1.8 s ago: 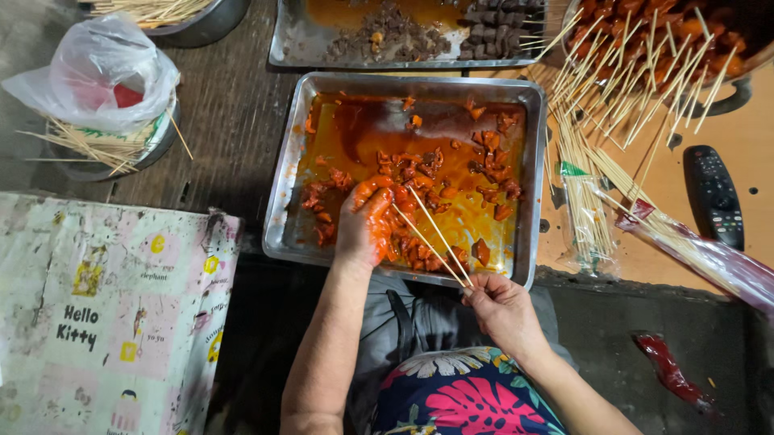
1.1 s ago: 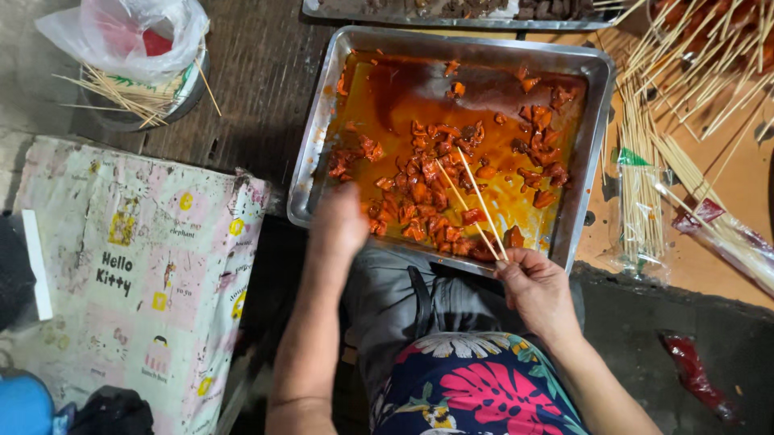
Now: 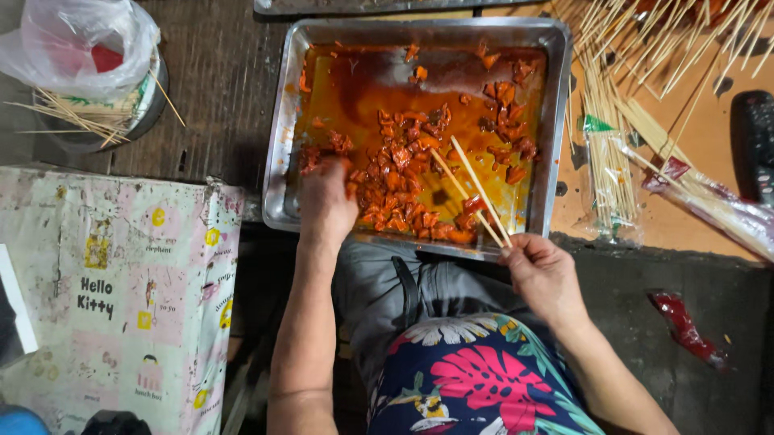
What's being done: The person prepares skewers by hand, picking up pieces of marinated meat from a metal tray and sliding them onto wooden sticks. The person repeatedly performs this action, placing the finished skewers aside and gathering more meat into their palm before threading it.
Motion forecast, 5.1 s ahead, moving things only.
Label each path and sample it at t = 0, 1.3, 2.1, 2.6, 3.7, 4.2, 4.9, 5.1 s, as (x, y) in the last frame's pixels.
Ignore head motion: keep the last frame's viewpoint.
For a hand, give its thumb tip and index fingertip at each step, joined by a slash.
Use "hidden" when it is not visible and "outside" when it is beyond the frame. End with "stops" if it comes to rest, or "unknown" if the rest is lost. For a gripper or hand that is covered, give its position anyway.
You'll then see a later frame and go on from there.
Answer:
wooden skewer with marinated meat: (469, 202) (448, 209) (441, 220) (528, 173) (442, 211) (441, 214) (519, 180) (525, 175)
wooden skewer: (481, 193) (459, 202) (441, 201) (548, 169) (454, 203) (449, 200) (536, 174) (544, 169)
handful of marinated meat pieces: hidden (384, 163) (405, 188) hidden (395, 168) (424, 194) hidden hidden
left hand: (350, 188)/(346, 164) (395, 158)/(397, 149) (404, 166)/(410, 159) (436, 235)/(439, 224) (391, 152)/(399, 143) (420, 178)/(426, 166) (406, 152)/(411, 142) (381, 168)/(389, 153)
right hand: (508, 247)/(501, 250) (492, 258)/(486, 259) (472, 251)/(468, 259) (557, 235)/(549, 236) (485, 256)/(479, 253) (478, 259)/(470, 258) (548, 237)/(539, 237) (552, 232)/(544, 232)

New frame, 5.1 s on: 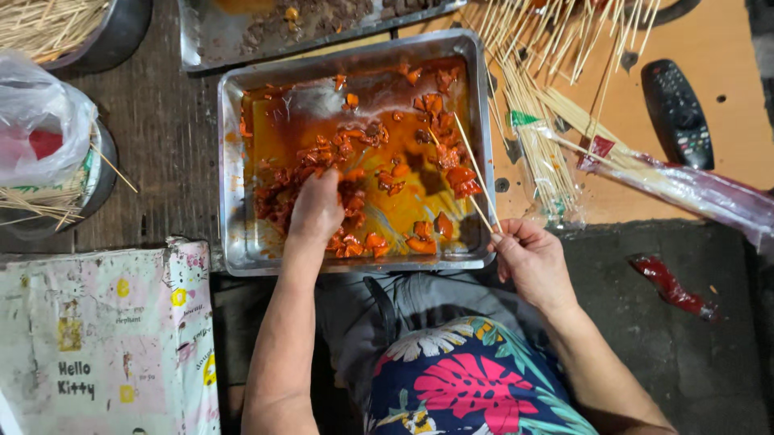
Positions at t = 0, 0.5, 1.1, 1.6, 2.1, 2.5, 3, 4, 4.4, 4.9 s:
wooden skewer with marinated meat: (462, 182) (450, 187) (413, 221) (411, 222) (395, 226) (385, 236) (386, 239) (390, 237) (386, 241) (384, 240)
wooden skewer: (478, 174) (466, 177) (424, 212) (423, 210) (406, 215) (394, 225) (398, 226) (402, 226) (395, 231) (392, 229)
handful of marinated meat pieces: hidden hidden (320, 207) (328, 205) (338, 203) stops
left hand: (330, 198)/(336, 182) (309, 243)/(301, 221) (326, 221)/(309, 204) (330, 227)/(330, 210) (318, 190)/(320, 173) (308, 181)/(320, 172) (322, 190)/(335, 180) (308, 186)/(325, 179) (301, 183)/(327, 177) (314, 183)/(327, 178)
right hand: (497, 233)/(491, 234) (489, 238)/(483, 239) (457, 261)/(453, 265) (455, 260)/(451, 262) (443, 265)/(439, 267) (435, 271)/(431, 273) (437, 271)/(433, 272) (439, 271)/(437, 275) (436, 276)/(432, 276) (434, 276)/(430, 277)

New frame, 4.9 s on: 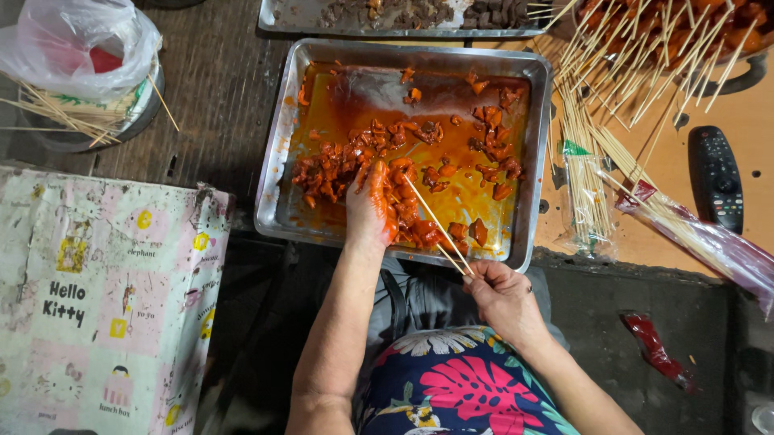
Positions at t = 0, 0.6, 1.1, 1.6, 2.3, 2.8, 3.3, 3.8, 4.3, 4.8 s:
wooden skewer with marinated meat: (427, 233) (415, 233) (413, 232) (410, 233) (427, 221) (436, 219) (462, 222) (676, 10) hidden hidden
wooden skewer: (438, 225) (429, 225) (425, 222) (418, 219) (438, 203) (462, 198) (490, 211) outside (682, 3) (540, 183)
handful of marinated meat pieces: (394, 190) (394, 192) (399, 190) (402, 192) (394, 190) (415, 189) (444, 193) (411, 199) (370, 195) (381, 124)
left hand: (379, 162)/(391, 161) (379, 167)/(388, 163) (381, 170)/(401, 168) (382, 175)/(397, 167) (358, 176)/(383, 160) (406, 178)/(409, 166) (433, 172)/(442, 161) (407, 200)/(406, 187) (378, 194)/(374, 177) (386, 151)/(394, 128)
right hand: (469, 278)/(464, 279) (453, 281)/(447, 281) (445, 278)/(441, 280) (435, 272)/(431, 276) (453, 259)/(449, 266) (467, 264)/(466, 268) (493, 272)/(488, 283) (662, 58)/(656, 43) (641, 37)/(640, 19) (552, 242)/(544, 230)

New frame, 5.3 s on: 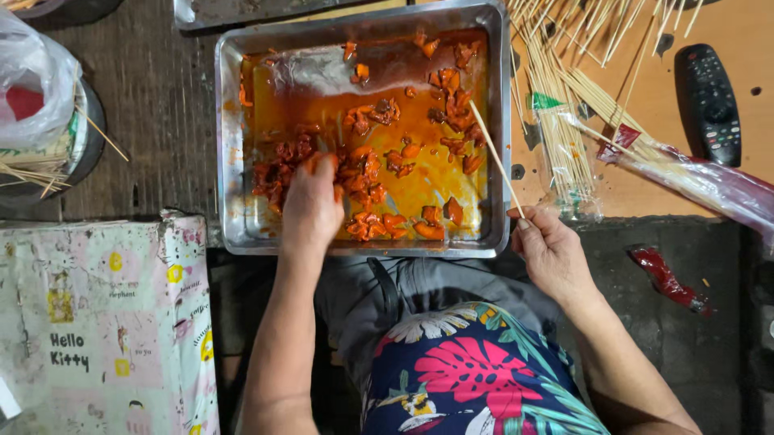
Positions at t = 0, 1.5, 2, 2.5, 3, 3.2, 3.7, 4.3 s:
wooden skewer: (497, 161) (472, 188) (424, 219) (492, 186) (502, 185) (497, 189) (453, 209) (440, 216)
handful of marinated meat pieces: (324, 167) (395, 172) (374, 168) (405, 170) (434, 172) (445, 173) (405, 156) (396, 165)
left hand: (336, 188)/(331, 160) (398, 168)/(404, 157) (365, 158)/(370, 148) (450, 228)/(465, 218) (460, 201)/(461, 188) (452, 182)/(446, 173) (398, 143)/(406, 134) (393, 157)/(398, 144)
right hand: (520, 224)/(508, 219) (503, 242)/(491, 240) (471, 265)/(457, 266) (522, 243)/(509, 243) (524, 242)/(511, 242) (520, 245)/(507, 244) (493, 261)/(479, 261) (473, 262)/(461, 262)

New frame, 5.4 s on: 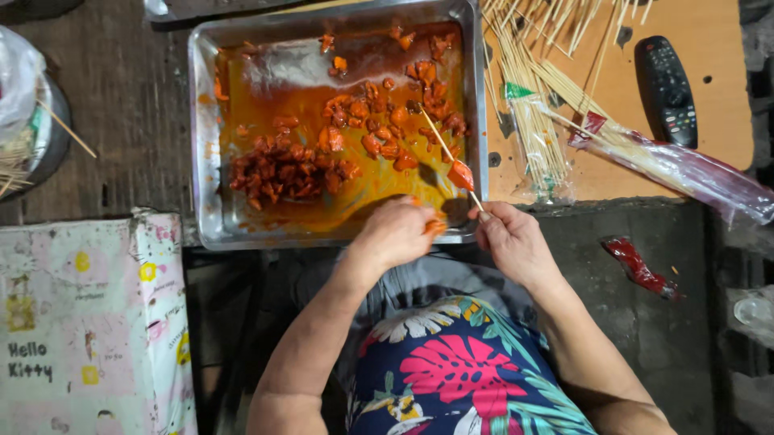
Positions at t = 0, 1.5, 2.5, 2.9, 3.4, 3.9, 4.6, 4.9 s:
wooden skewer: (453, 162) (400, 204) (455, 169) (422, 189) (411, 194) (441, 181) (486, 157) (475, 157)
handful of marinated meat pieces: (431, 224) (357, 163) (364, 149) (366, 144) (372, 151) (397, 144) (368, 145) (357, 146)
left hand: (440, 229)/(435, 224) (353, 149)/(353, 138) (406, 158)/(408, 149) (363, 130)/(364, 118) (372, 139)/(376, 124) (399, 150)/(397, 125) (405, 142)/(409, 136) (361, 154)/(360, 147)
right hand: (484, 212)/(472, 218) (437, 243)/(426, 249) (484, 222)/(471, 228) (462, 236)/(450, 241) (449, 240)/(436, 245) (473, 237)/(459, 240) (514, 216)/(497, 220) (502, 215)/(486, 216)

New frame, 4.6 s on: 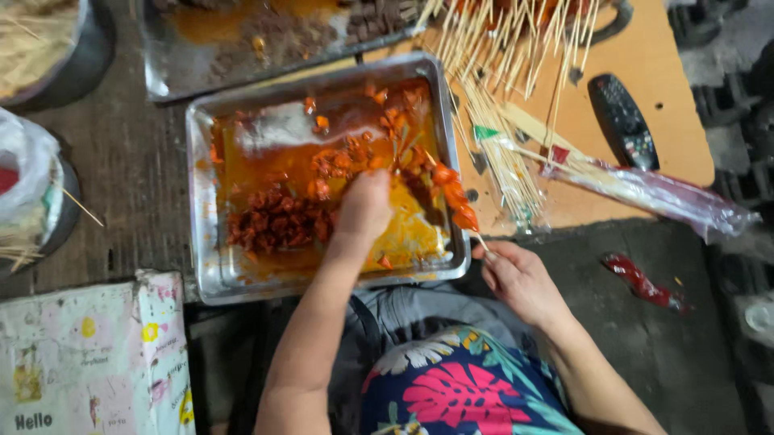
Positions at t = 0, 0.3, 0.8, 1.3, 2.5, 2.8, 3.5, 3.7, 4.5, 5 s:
wooden skewer: (456, 199) (445, 200) (445, 199) (439, 208) (399, 233) (385, 246) (388, 239) (368, 250) (360, 260) (357, 263)
handful of marinated meat pieces: (345, 197) (336, 199) (286, 201) hidden (279, 224) (273, 228) (299, 223) (306, 222) (299, 227) (299, 229)
left hand: (382, 190)/(385, 185) (340, 206)/(339, 199) (307, 214)/(301, 195) (346, 184)/(348, 176) (284, 222)/(282, 214) (279, 225)/(268, 206) (331, 225)/(325, 213) (299, 214)/(299, 199) (296, 223)/(293, 210) (292, 226)/(295, 214)
right hand: (488, 253)/(473, 257) (477, 253)/(462, 254) (476, 254)/(462, 255) (470, 259)/(457, 260) (436, 273)/(427, 277) (427, 284)/(418, 288) (426, 279)/(416, 282) (417, 288)/(409, 294) (413, 295)/(404, 303) (403, 300)/(393, 306)

